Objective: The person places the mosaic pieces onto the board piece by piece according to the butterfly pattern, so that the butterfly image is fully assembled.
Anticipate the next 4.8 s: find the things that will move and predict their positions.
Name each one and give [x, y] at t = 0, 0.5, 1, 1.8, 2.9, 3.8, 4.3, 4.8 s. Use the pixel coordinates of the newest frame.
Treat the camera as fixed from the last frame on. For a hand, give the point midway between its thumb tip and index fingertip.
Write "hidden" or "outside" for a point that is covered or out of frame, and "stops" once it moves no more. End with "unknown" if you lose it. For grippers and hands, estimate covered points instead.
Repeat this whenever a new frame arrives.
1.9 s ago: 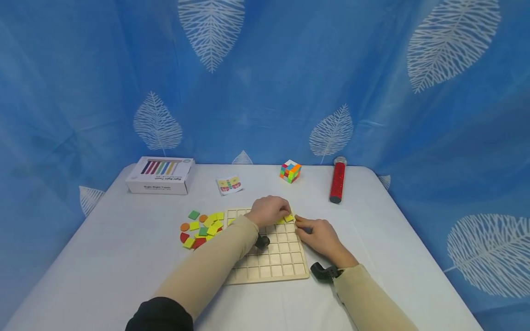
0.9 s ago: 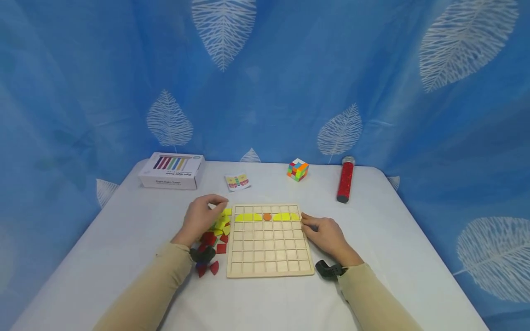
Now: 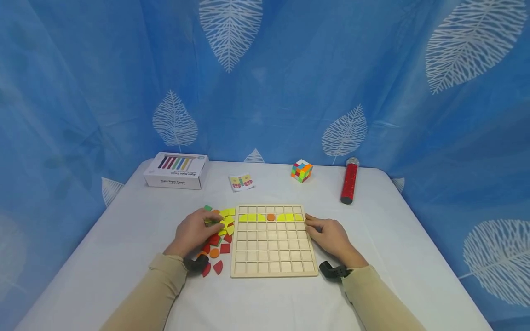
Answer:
yellow square tile: [219, 219] [227, 218] [244, 225] stops
orange round tile: hidden hidden hidden hidden hidden hidden [235, 219] [250, 225]
left hand: [224, 225] [229, 217] [243, 224] [236, 219] [217, 215] [216, 211] [237, 216] [252, 223]

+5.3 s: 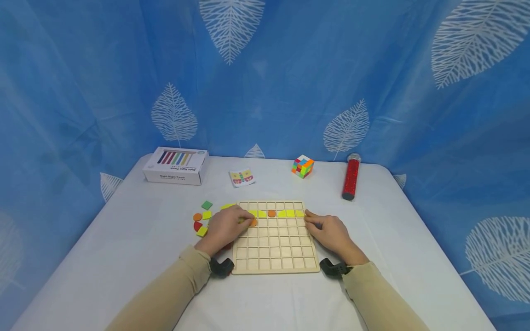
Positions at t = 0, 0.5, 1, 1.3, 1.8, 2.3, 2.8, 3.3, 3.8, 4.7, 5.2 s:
yellow square tile: [207, 215] [207, 215] [207, 215] [207, 214] [207, 215] [238, 218] [264, 220] stops
left hand: [255, 222] [227, 209] [205, 218] [205, 218] [205, 214] [236, 215] [264, 217] [265, 219] [262, 220] [235, 205] [205, 204]

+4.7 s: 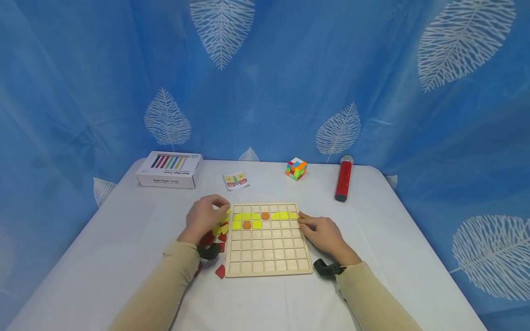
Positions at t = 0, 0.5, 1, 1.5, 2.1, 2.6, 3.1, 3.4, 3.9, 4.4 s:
green square tile: [200, 208] [200, 208] [201, 209] [204, 208] [206, 209] [209, 208] [218, 201] [247, 207] [265, 221] [267, 224]
left hand: [229, 207] [199, 207] [199, 210] [200, 208] [204, 210] [207, 209] [217, 200] [247, 205] [266, 220] [268, 223]

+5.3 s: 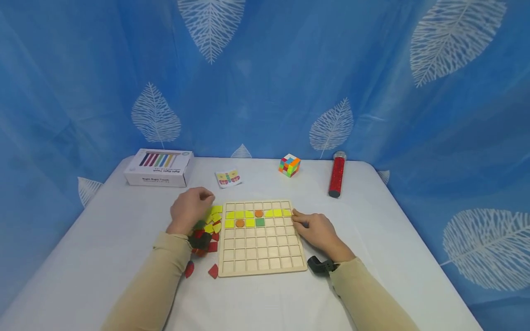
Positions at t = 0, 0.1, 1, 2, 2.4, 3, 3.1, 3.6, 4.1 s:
yellow square tile: [213, 211] [213, 211] [211, 211] [269, 219] stops
left hand: [214, 199] [210, 202] [210, 208] [269, 217] [273, 222] [272, 221] [271, 221] [206, 195] [183, 221]

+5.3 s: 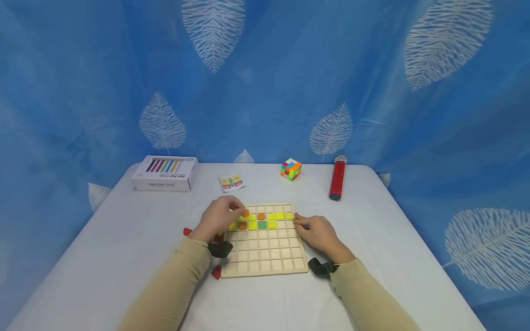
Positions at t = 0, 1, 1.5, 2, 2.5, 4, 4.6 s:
orange round tile: [245, 213] [282, 224] stops
yellow square tile: [211, 223] [211, 223] [211, 223] hidden hidden [228, 215] [283, 216]
left hand: [245, 213] [283, 224] [286, 224] [253, 212] [209, 219] [229, 211] [282, 215]

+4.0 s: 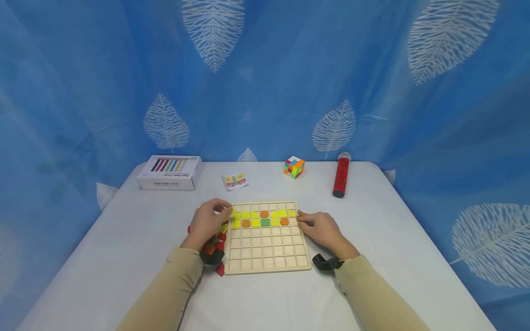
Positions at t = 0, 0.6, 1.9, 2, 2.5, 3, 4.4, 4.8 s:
yellow square tile: [231, 213] [285, 214] [295, 222] stops
left hand: [232, 209] [285, 213] [296, 220] [295, 220] [295, 221] [276, 209] [226, 234] [229, 233]

